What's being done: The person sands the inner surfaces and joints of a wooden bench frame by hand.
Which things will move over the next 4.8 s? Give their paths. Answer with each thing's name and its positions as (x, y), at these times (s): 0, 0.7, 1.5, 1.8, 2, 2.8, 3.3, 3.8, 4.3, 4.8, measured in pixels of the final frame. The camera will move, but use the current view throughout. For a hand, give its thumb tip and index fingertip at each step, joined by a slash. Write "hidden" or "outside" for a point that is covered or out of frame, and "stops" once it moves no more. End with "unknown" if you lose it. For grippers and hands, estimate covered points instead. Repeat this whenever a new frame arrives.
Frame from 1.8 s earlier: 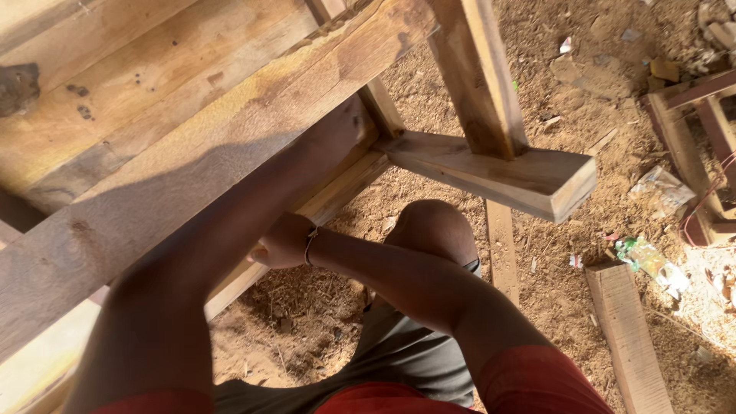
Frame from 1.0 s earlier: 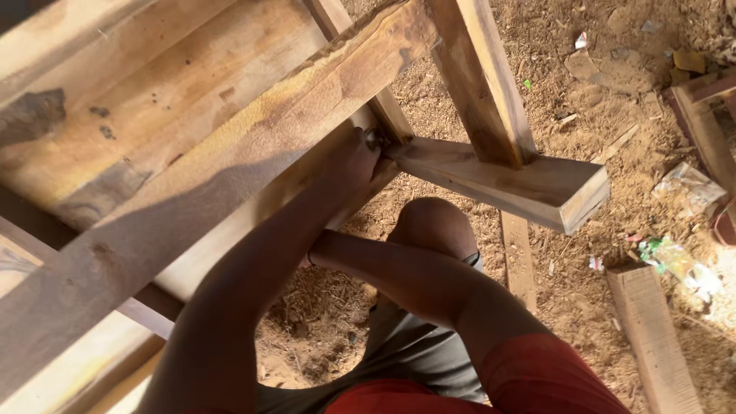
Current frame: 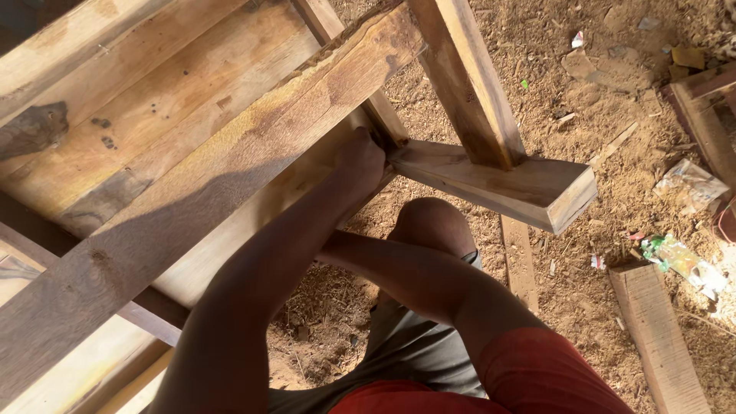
dark folded sandpaper strip: (377, 139) (372, 146) (387, 135) (370, 141) (356, 146) hidden hidden hidden hidden hidden
left hand: (384, 167)/(369, 155) (375, 164)/(373, 153) (384, 143)/(373, 132) (382, 171)/(355, 163) (377, 172)/(355, 165) (391, 160)/(377, 146) (365, 175)/(349, 164) (390, 173)/(378, 150) (382, 170)/(365, 153) (368, 197)/(350, 173)
right hand: (284, 238)/(292, 229) (290, 232)/(303, 225) (312, 221)/(329, 215) (287, 233)/(295, 227) (284, 243)/(291, 236) (274, 241)/(276, 235) (278, 241)/(281, 233) (276, 242)/(279, 235) stops

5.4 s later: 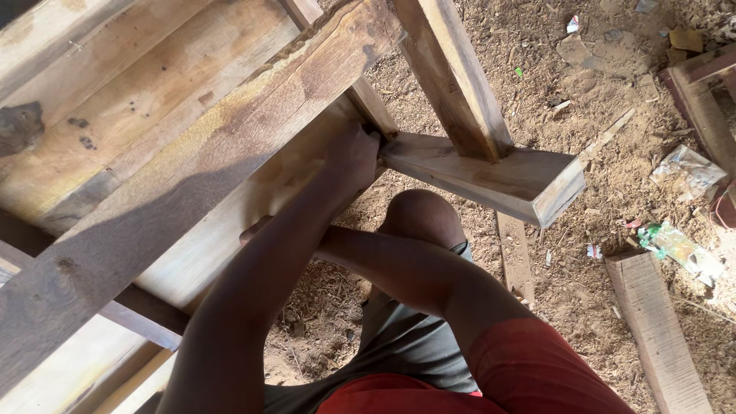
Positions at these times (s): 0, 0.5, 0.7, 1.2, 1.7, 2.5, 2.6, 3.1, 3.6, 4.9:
dark folded sandpaper strip: (370, 130) (343, 157) (331, 169) (295, 204) (225, 309) (272, 275) (276, 258) (307, 234) (288, 273) (305, 228)
left hand: (376, 160)/(370, 142) (385, 159)/(365, 143) (382, 166)/(355, 149) (307, 222)/(290, 195) (225, 311)/(222, 292) (276, 270)/(297, 263) (285, 276)/(290, 269) (201, 288)/(197, 296) (212, 298)/(179, 313) (140, 322)/(148, 326)
right hand: (257, 249)/(258, 239) (257, 252)/(258, 241) (265, 246)/(266, 235) (270, 242)/(272, 231) (252, 236)/(248, 230) (271, 291)/(268, 278) (267, 260)/(267, 251) (284, 203)/(283, 192) (258, 235)/(253, 236) (300, 210)/(291, 197)

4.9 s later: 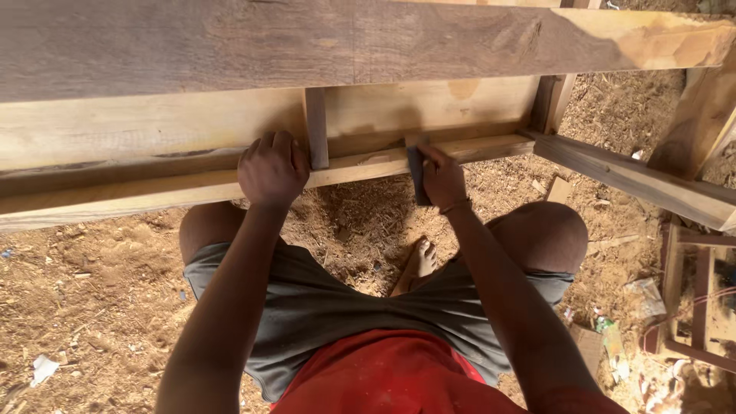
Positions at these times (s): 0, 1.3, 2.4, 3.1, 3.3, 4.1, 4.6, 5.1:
dark folded sandpaper strip: (417, 173) (349, 170) (448, 142) (463, 123) (464, 142) (365, 191) (363, 186) (371, 153)
left hand: (292, 141)/(289, 149) (292, 144)/(288, 157) (306, 146)/(301, 157) (305, 152)/(304, 161) (307, 158)/(306, 166) (314, 155)/(309, 156) (310, 154)/(306, 154) (302, 153)/(300, 160)
right hand: (429, 157)/(426, 145) (355, 175)/(336, 179) (445, 129)/(438, 121) (445, 125)/(437, 127) (417, 142)/(412, 142) (370, 191)/(353, 161) (367, 199)/(354, 172) (383, 150)/(375, 143)

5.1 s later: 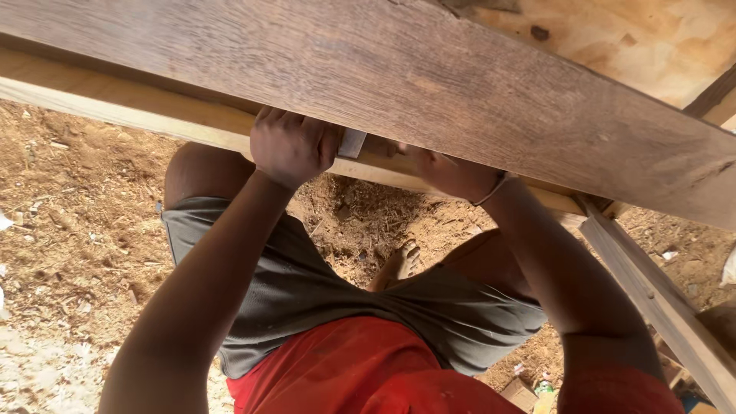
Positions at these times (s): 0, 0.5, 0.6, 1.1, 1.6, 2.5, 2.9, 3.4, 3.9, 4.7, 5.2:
dark folded sandpaper strip: (403, 149) (388, 173) (392, 163) (406, 188) (417, 161) (398, 151) (380, 183) (395, 158) (392, 163) (425, 190) (444, 198)
left hand: (326, 119)/(321, 124) (329, 118)/(321, 119) (326, 119)/(319, 120) (326, 113)/(320, 126) (327, 117)/(320, 122) (331, 121)/(323, 126) (334, 121)/(327, 124) (335, 121)/(328, 120) (330, 118)/(320, 125) (330, 122)/(322, 129) (392, 185)/(392, 187)
right hand: (417, 153)/(412, 139) (389, 175)/(373, 147) (389, 170)/(375, 153) (397, 189)/(396, 145) (408, 165)/(398, 153) (405, 155)/(392, 151) (375, 187)/(374, 147) (391, 162)/(373, 146) (381, 168)/(370, 153) (417, 194)/(410, 168) (430, 163)/(445, 165)

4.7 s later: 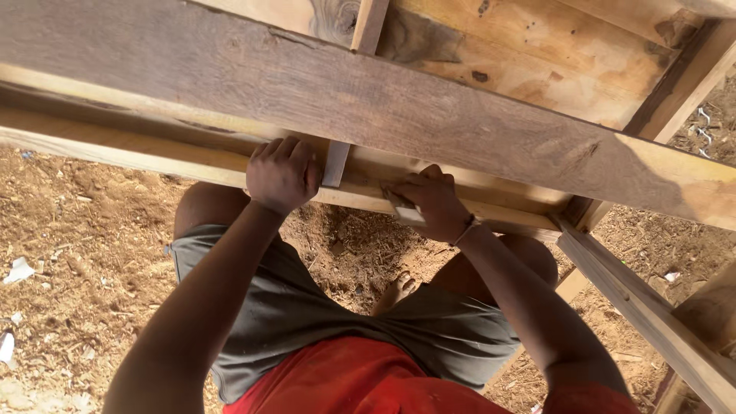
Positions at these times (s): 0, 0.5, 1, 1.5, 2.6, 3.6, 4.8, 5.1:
dark folded sandpaper strip: (403, 206) (418, 210) (405, 176) (355, 146) (357, 175) (438, 182) (414, 187) (427, 186)
left hand: (309, 152)/(303, 158) (366, 200)/(368, 203) (409, 214)/(399, 193) (290, 118)/(269, 113) (287, 124)/(283, 123) (293, 128)/(283, 117) (290, 132)/(281, 113) (291, 134)/(280, 115)
right hand: (395, 211)/(387, 187) (401, 180)/(415, 181) (403, 195)/(406, 172) (356, 153)/(343, 150) (366, 171)/(358, 174) (451, 179)/(444, 155) (418, 203)/(409, 178) (441, 175)/(434, 162)

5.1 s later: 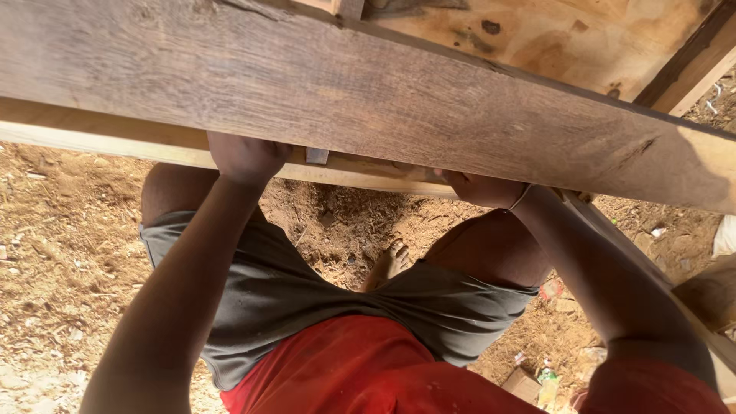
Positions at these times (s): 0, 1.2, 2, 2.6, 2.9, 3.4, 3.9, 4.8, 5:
dark folded sandpaper strip: (428, 174) hidden hidden (439, 179) (447, 201) (440, 202) hidden hidden hidden
left hand: (279, 116)/(265, 94) (273, 104)/(274, 101) (299, 97)/(287, 74) (287, 104)/(277, 86) (290, 131)/(275, 108) (289, 126)/(267, 100) (277, 113)/(274, 105) (275, 106)/(271, 105) (273, 103)/(272, 102)
right hand: (442, 163)/(436, 148) (402, 163)/(397, 156) (428, 147)/(408, 136) (467, 142)/(472, 138) (488, 127)/(484, 115) (446, 139)/(443, 139) (359, 128)/(357, 123) (362, 157)/(362, 150) (395, 157)/(395, 155)

